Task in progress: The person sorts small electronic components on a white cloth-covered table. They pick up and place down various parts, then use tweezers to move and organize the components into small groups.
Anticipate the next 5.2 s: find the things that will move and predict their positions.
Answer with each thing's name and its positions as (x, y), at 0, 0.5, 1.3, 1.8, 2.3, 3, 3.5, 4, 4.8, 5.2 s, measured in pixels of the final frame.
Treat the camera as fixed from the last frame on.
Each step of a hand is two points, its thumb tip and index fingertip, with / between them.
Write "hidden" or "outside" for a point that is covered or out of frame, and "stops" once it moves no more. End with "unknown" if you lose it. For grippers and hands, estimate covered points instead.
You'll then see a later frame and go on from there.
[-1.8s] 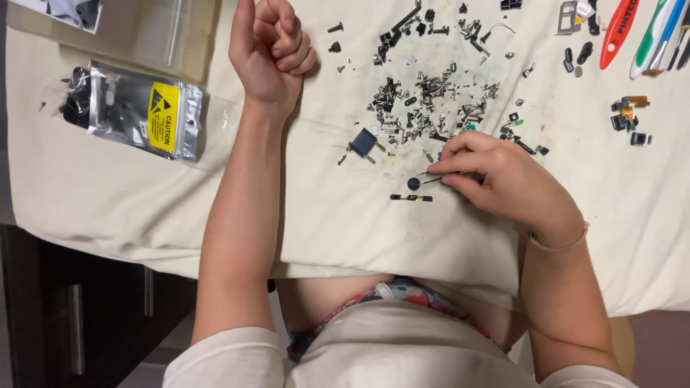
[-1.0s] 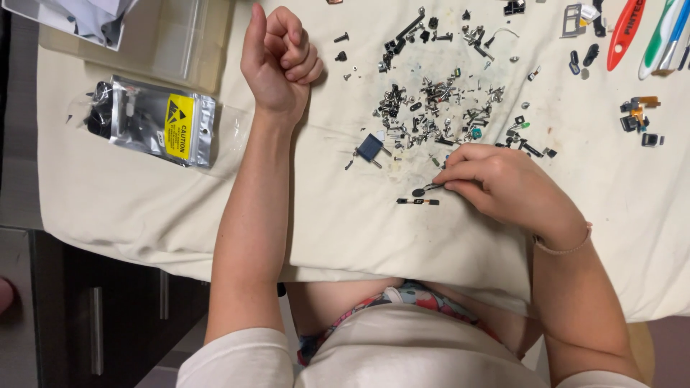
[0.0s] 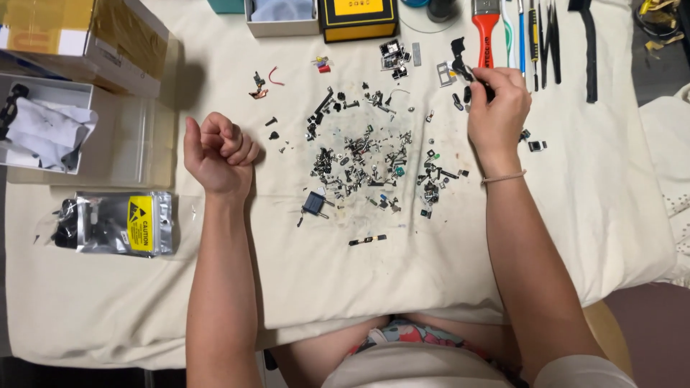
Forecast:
black curved tweezers: (481, 84) (491, 99) (475, 111) (438, 131) (338, 200) (318, 204) (462, 85) (486, 55) (470, 105) (479, 112)
dark blue two-pin plug: (314, 204) (314, 204) (314, 204) (314, 204) (314, 204) (296, 215) (425, 78) (454, 54) (449, 59) (449, 59)
left hand: (192, 118)/(226, 141) (393, 224)/(400, 189) (432, 280)/(416, 199) (363, 255)/(313, 194) (179, 138)/(214, 139) (198, 129)/(236, 138) stops
right hand: (478, 82)/(475, 70) (488, 101)/(481, 84) (472, 109)/(464, 95) (434, 130)/(425, 119) (339, 202)/(329, 195) (328, 206)/(319, 202) (461, 90)/(455, 80) (500, 62)/(489, 55) (462, 104)/(464, 101) (467, 110)/(468, 108)

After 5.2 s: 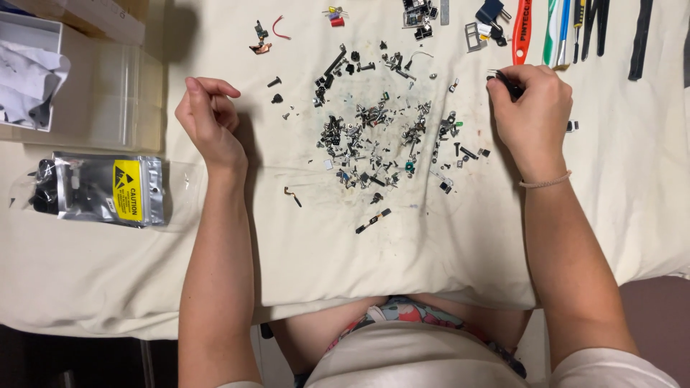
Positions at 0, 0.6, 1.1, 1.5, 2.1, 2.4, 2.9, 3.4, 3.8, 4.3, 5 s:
black curved tweezers: (509, 84) (488, 119) (426, 141) (449, 111) (443, 125) (443, 133) (439, 133) (444, 124) (438, 133) stops
small silver metal part: hidden hidden (408, 138) (408, 115) (407, 126) (408, 123) (403, 129) (410, 122) (405, 127) (410, 119) (405, 123)
left hand: (190, 81)/(235, 98) (192, 82)/(236, 99) (215, 86)/(249, 103) (414, 130)/(408, 105) (407, 135)/(406, 124) (402, 129)/(406, 121) (413, 144)/(412, 122) (404, 131)/(407, 120) (408, 139)/(405, 126) (396, 135)/(410, 117) (402, 128)/(402, 122)
right hand: (496, 81)/(497, 78) (479, 117)/(470, 102) (416, 139)/(406, 127) (412, 116)/(415, 106) (414, 128)/(412, 120) (412, 129)/(411, 113) (412, 125)/(412, 120) (415, 119)/(413, 112) (408, 127)/(407, 121) (416, 125)/(416, 118) (410, 127)/(404, 123)

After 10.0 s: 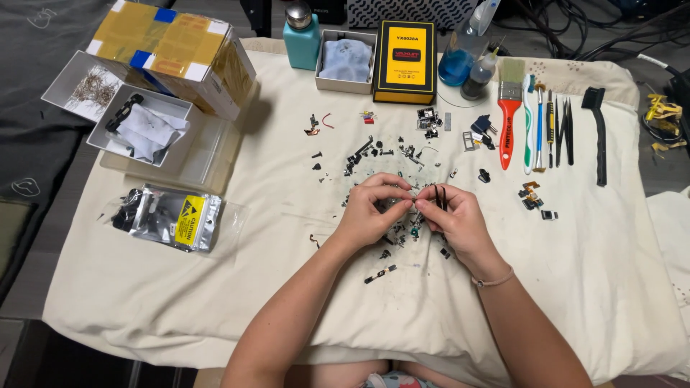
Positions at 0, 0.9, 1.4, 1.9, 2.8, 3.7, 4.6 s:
black curved tweezers: (441, 199) (438, 204) (436, 207) (431, 201) (429, 207) (427, 210) (434, 206)
small silver metal part: (414, 199) (412, 194) (411, 196) (411, 195) (406, 188) (406, 189) (409, 193)
left hand: (410, 203)/(412, 198) (407, 196)/(411, 192) (407, 197)/(407, 194) (406, 196)/(407, 195) (398, 187)/(396, 186) (402, 191)/(400, 190) (404, 195)/(404, 196)
right hand: (419, 202)/(419, 199) (420, 198)/(415, 195) (414, 206)/(415, 195) (420, 201)/(416, 187) stops

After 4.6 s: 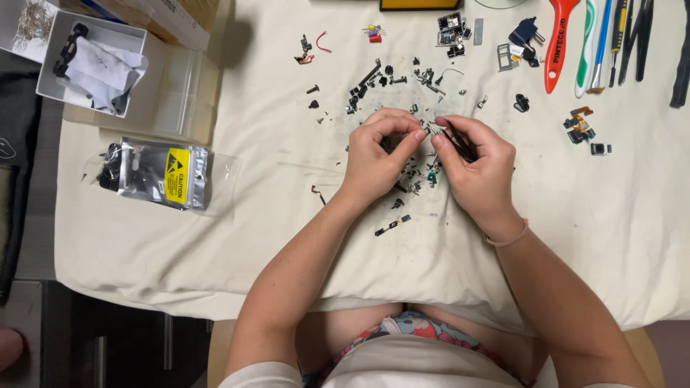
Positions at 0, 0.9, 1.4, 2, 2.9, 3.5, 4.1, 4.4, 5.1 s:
black curved tweezers: (458, 143) (458, 143) (453, 139) (447, 141) (524, 97) (504, 68) (493, 41) (463, 65) (408, 74)
small silver metal part: (428, 128) (432, 135) (420, 124) (422, 125) (503, 83) (479, 53) hidden hidden hidden
left hand: (422, 132)/(422, 132) (425, 138)/(422, 140) (411, 122)/(412, 126) (412, 124)/(416, 122) (358, 98)/(361, 101) (292, 68)/(281, 107) stops
right hand: (437, 135)/(437, 119) (439, 136)/(440, 137) (437, 135)/(441, 111) (438, 137)/(431, 115) (521, 97)/(513, 85) (495, 60)/(486, 53) (481, 33)/(477, 12) (447, 65)/(441, 52) (407, 71)/(397, 61)

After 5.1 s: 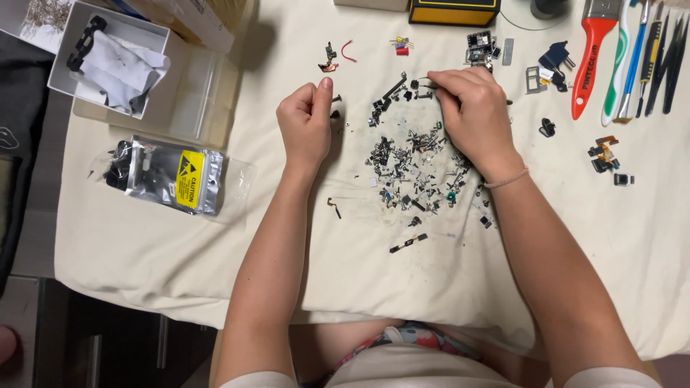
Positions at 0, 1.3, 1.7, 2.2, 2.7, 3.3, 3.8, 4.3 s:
black curved tweezers: (440, 91) (593, 64) (506, 93) (507, 94) (499, 90) (495, 85) (355, 62) (442, 95)
thin white wire: (479, 88) (479, 88) (479, 88) (479, 88) (473, 81) (463, 71) (347, 59) hidden
left hand: (325, 82)/(306, 118) (325, 81)/(305, 117) (328, 82)/(307, 118) (328, 82)/(309, 117) (326, 81)/(307, 117) (289, 75)/(289, 115) (260, 84)/(288, 115) (251, 81)/(281, 113)
right hand: (439, 88)/(429, 76) (601, 69)/(586, 52) (494, 93)/(488, 78) (501, 92)/(492, 84) (502, 86)/(492, 83) (488, 83)/(475, 76) (361, 63)/(349, 56) (438, 97)/(430, 86)

